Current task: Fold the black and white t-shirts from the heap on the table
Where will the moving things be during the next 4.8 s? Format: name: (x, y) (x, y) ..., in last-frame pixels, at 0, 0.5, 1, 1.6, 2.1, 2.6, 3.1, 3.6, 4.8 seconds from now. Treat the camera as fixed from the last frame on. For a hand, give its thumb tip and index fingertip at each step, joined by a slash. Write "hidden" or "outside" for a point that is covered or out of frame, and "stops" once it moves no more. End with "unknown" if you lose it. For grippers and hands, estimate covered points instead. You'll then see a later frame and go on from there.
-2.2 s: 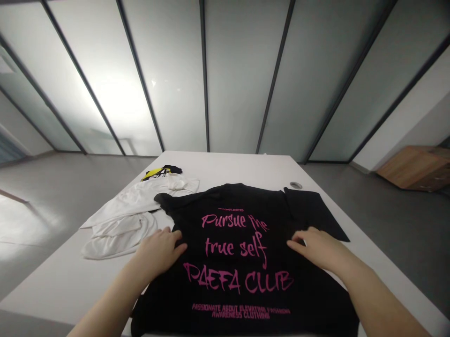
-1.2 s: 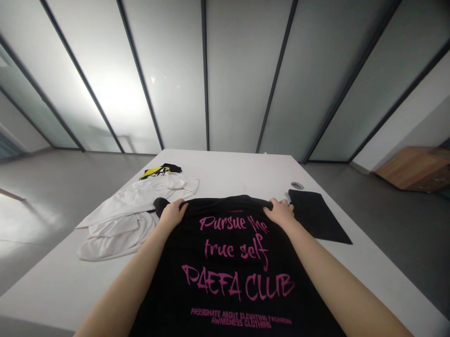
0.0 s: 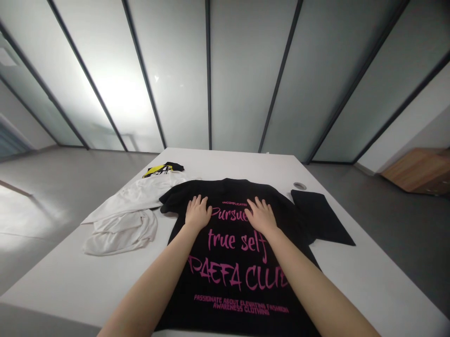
black t-shirt with pink lettering: (237, 243) (237, 246) (236, 245) (236, 245) (236, 243) (230, 242) (230, 242) (230, 233) (231, 235)
left hand: (210, 207)/(206, 198) (214, 221)/(210, 209) (193, 208)/(188, 199) (169, 196)/(167, 198) (150, 179)/(148, 181) (167, 181)/(167, 177) (188, 186)/(188, 185) (197, 180)/(193, 171) (220, 209)/(215, 199)
right hand: (246, 209)/(248, 200) (238, 221)/(241, 208) (271, 209)/(275, 202) (273, 208)/(278, 201) (268, 208)/(273, 200) (257, 199)/(260, 197) (259, 189)/(262, 187) (261, 183)/(270, 174) (298, 196)/(300, 195)

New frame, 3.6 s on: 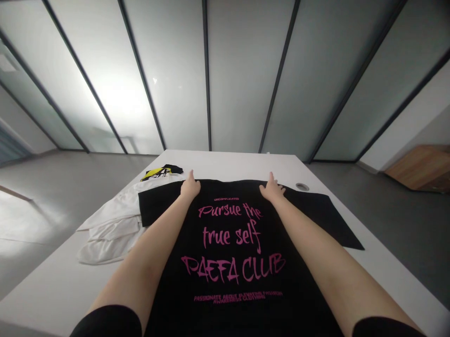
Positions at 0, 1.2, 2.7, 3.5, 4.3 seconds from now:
left hand: (196, 182)/(192, 172) (220, 212)/(215, 202) (220, 212)/(215, 202) (184, 212)/(178, 205) (178, 202)/(181, 199)
right hand: (263, 184)/(271, 175) (302, 197)/(303, 197) (278, 205)/(281, 200) (281, 218)/(286, 211) (289, 209)/(283, 200)

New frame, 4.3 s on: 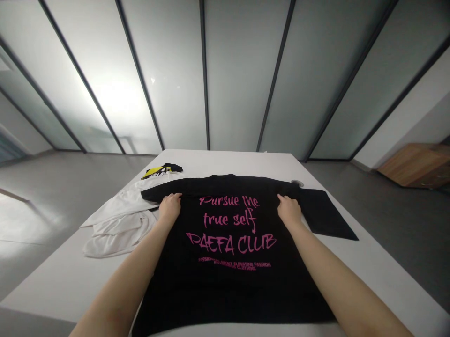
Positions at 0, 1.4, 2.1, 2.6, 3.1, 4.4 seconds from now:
left hand: (178, 198)/(181, 195) (172, 253)/(177, 239) (194, 187)/(192, 187) (194, 194)/(193, 192) (196, 194)/(193, 189) (187, 177)/(185, 175)
right hand: (282, 203)/(277, 195) (300, 252)/(291, 241) (257, 189)/(259, 185) (261, 196)/(261, 196) (262, 196)/(260, 196) (266, 183)/(269, 182)

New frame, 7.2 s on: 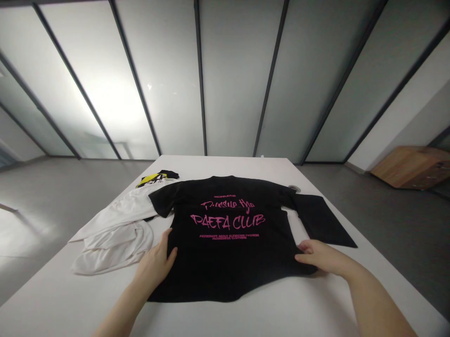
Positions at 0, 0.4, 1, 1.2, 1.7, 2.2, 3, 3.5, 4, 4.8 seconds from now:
left hand: (173, 246)/(170, 231) (173, 237)/(172, 227) (172, 256)/(173, 241) (172, 257)/(174, 243) (170, 257)/(176, 249) (150, 291)/(154, 278) (211, 209)/(205, 207) (208, 202)/(201, 196) (202, 194)/(200, 191) (169, 195)/(164, 188)
right hand: (293, 257)/(294, 251) (285, 226)/(284, 219) (293, 229)/(286, 218) (291, 246)/(283, 230) (290, 254)/(277, 235) (311, 272)/(301, 264) (233, 212)/(231, 206) (230, 204)/(234, 197) (235, 198)/(240, 191) (245, 196)/(242, 197)

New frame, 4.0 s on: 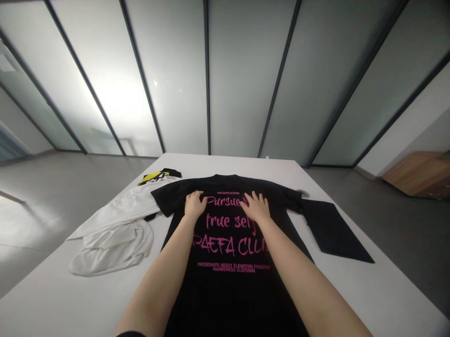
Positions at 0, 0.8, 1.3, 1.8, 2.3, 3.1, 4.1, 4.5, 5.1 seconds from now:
left hand: (205, 195)/(203, 191) (171, 194)/(166, 187) (166, 175)/(164, 165) (164, 189)/(164, 183) (172, 177)/(174, 169) (192, 181)/(188, 187) (217, 197)/(213, 191) (211, 208)/(208, 201) (200, 212)/(188, 200)
right hand: (240, 201)/(245, 193) (251, 200)/(247, 200) (248, 202)/(243, 197) (238, 212)/(238, 202) (239, 206)/(243, 198) unknown

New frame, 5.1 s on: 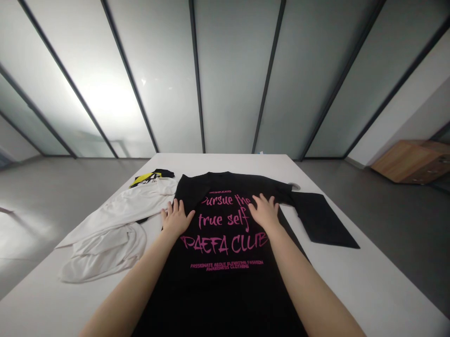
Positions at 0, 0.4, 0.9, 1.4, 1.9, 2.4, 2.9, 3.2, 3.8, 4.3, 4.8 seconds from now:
left hand: (193, 211)/(181, 200) (214, 208)/(203, 197) (191, 222)/(181, 210) (204, 203)/(194, 197) (213, 215)/(214, 210) (191, 197)/(191, 198) (194, 199)/(193, 200) (196, 199)/(196, 201) (204, 201)/(205, 204) (212, 207)/(214, 210) (211, 207)/(214, 210)
right hand: (250, 204)/(252, 196) (222, 218)/(224, 207) (254, 209)/(259, 200) (241, 210)/(243, 201) (249, 202)/(249, 198) (287, 201)/(282, 196) (291, 199)/(287, 189) (279, 190)/(277, 191) (275, 194)/(279, 194) (251, 201)/(250, 202) unknown

